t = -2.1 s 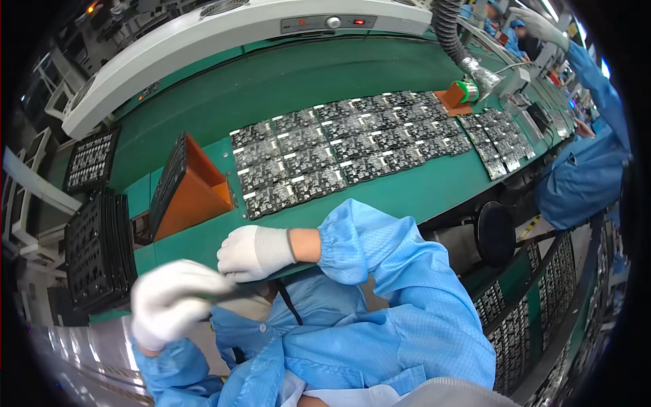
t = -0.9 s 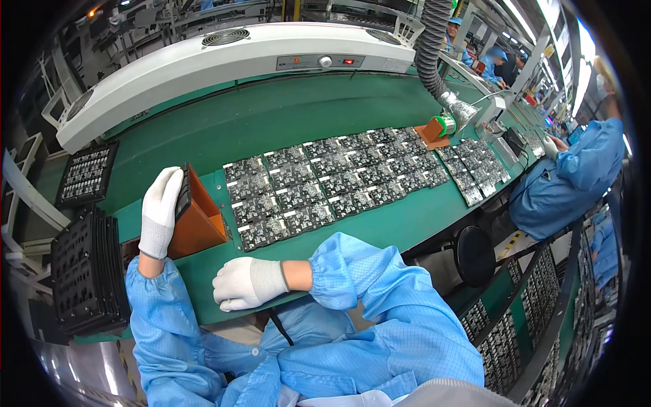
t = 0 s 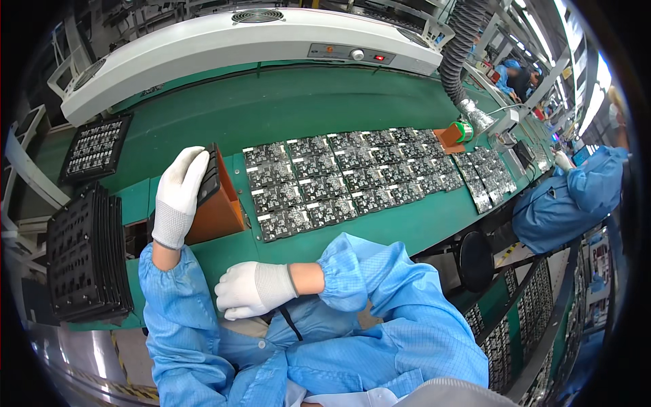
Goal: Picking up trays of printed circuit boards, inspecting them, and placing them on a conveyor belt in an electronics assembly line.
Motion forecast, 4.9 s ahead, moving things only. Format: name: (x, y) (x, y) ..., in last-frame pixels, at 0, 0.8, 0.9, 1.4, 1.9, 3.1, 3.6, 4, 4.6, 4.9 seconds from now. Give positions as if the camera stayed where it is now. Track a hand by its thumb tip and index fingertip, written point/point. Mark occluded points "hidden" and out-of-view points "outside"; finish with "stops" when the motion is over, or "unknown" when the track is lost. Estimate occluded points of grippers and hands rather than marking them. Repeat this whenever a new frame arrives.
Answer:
black PCB carrier tray: (97, 148) (97, 148) (97, 148) (97, 148) (127, 140) (165, 111) (123, 142) (67, 224) (47, 271) (63, 253)
circuit board panel with connectors: (97, 148) (97, 148) (97, 148) (97, 148) (126, 138) hidden (117, 138) (62, 224) (43, 270) (61, 252)
left hand: (203, 159)/(207, 156) (210, 154)/(213, 149) (207, 153)/(210, 149) (166, 149)/(174, 140) (119, 169)/(115, 169) (125, 121)/(131, 122) (71, 179)/(80, 172) (70, 318)/(50, 302) (49, 312)/(48, 306) (69, 283)/(68, 274)
right hand: (228, 315)/(234, 306) (247, 106)/(250, 99) (227, 117)/(232, 111) (177, 182)/(189, 164) (177, 194)/(194, 180) (173, 188)/(190, 175) (174, 190)/(191, 175) (171, 189)/(191, 177) (186, 177)/(202, 161) (185, 177)/(198, 160)

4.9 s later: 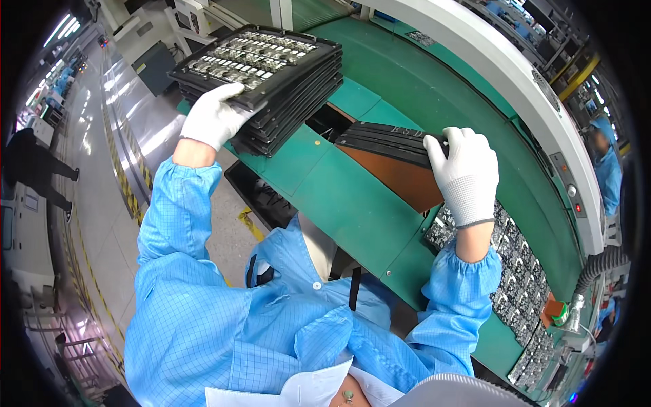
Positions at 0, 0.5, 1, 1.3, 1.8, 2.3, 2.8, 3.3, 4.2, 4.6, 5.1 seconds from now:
left hand: (235, 83)/(242, 78) (240, 93)/(244, 113) (242, 95)/(233, 116) (243, 97)/(232, 120) (262, 119)/(249, 87) (215, 86)/(220, 70) (206, 87)/(215, 76) (181, 64)/(178, 59) (222, 46)/(214, 44) (219, 52)/(218, 44) (252, 35)/(256, 27)

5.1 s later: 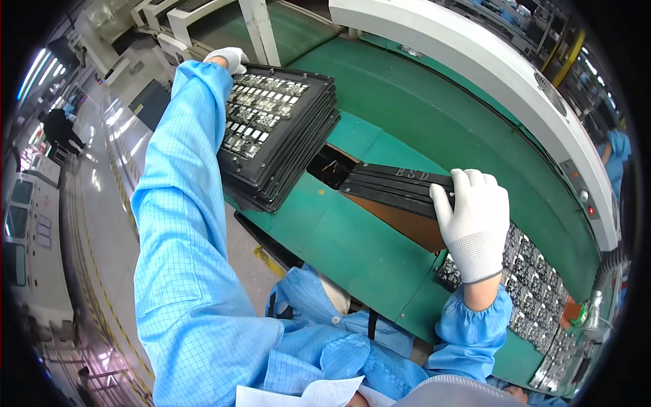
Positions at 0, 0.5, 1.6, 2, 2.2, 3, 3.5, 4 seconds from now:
left hand: (241, 70)/(245, 61) (264, 60)/(264, 57) (312, 74)/(305, 67) (300, 64)/(296, 61) (267, 73)/(266, 68) (289, 101)/(282, 96) (193, 86)/(191, 86) (206, 93)/(206, 86)
right hand: (441, 190)/(458, 180) (445, 191)/(463, 182) (436, 188)/(444, 198) (443, 183)/(460, 176) (443, 181)/(460, 173) stops

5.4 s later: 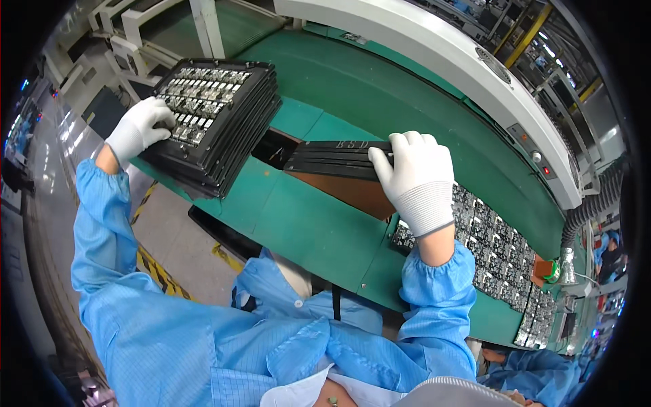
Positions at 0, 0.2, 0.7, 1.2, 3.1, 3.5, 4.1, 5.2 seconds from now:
circuit board panel with connectors: (199, 102) (199, 102) (199, 102) (202, 102) (334, 86) (339, 160) (393, 149) (548, 199)
left hand: (164, 135)/(166, 126) (164, 135)/(166, 127) (167, 133)/(174, 125) (169, 135)/(178, 120) (287, 123)/(315, 86) (301, 202)/(318, 175) (295, 214)/(276, 185) (285, 201)/(281, 182)
right hand: (377, 153)/(396, 150) (379, 154)/(397, 148) (385, 159)/(400, 143) (247, 155)/(246, 130) (454, 101)/(437, 68) (429, 172)/(425, 144) (478, 185)/(478, 157) (581, 267)/(582, 243)

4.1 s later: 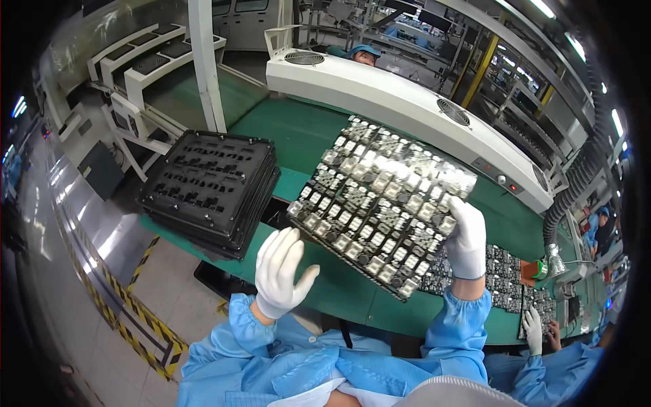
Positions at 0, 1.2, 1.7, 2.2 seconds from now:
circuit board panel with connectors: (381, 203) (520, 212) (507, 259) (468, 242)
left hand: (313, 264)/(301, 242) (297, 255)/(292, 240) (302, 261)/(297, 246) (301, 262)/(297, 248)
right hand: (451, 219)/(447, 199) (562, 256)/(557, 236) (539, 292)/(541, 269) (522, 261)/(521, 253)

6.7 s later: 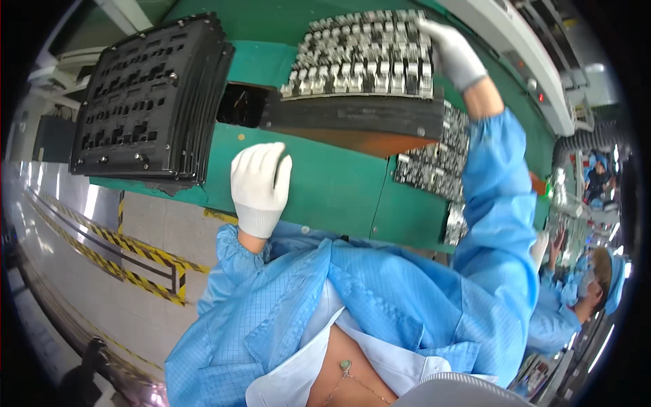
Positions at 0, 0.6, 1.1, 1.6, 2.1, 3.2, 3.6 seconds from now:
circuit board panel with connectors: (362, 58) (353, 37) (357, 58) (360, 77) (341, 80) (341, 38) (338, 32)
left hand: (286, 160)/(281, 147) (267, 99)/(283, 81) (287, 94)/(324, 71) (281, 111)/(309, 85) (250, 113)/(284, 73) (275, 149)/(298, 137) (281, 150)/(297, 139)
right hand: (422, 23)/(415, 34) (447, 22)/(431, 21) (466, 64)/(458, 48) (480, 83)/(457, 87) (462, 107)/(446, 64) (405, 31)/(402, 21) (402, 36)/(404, 23)

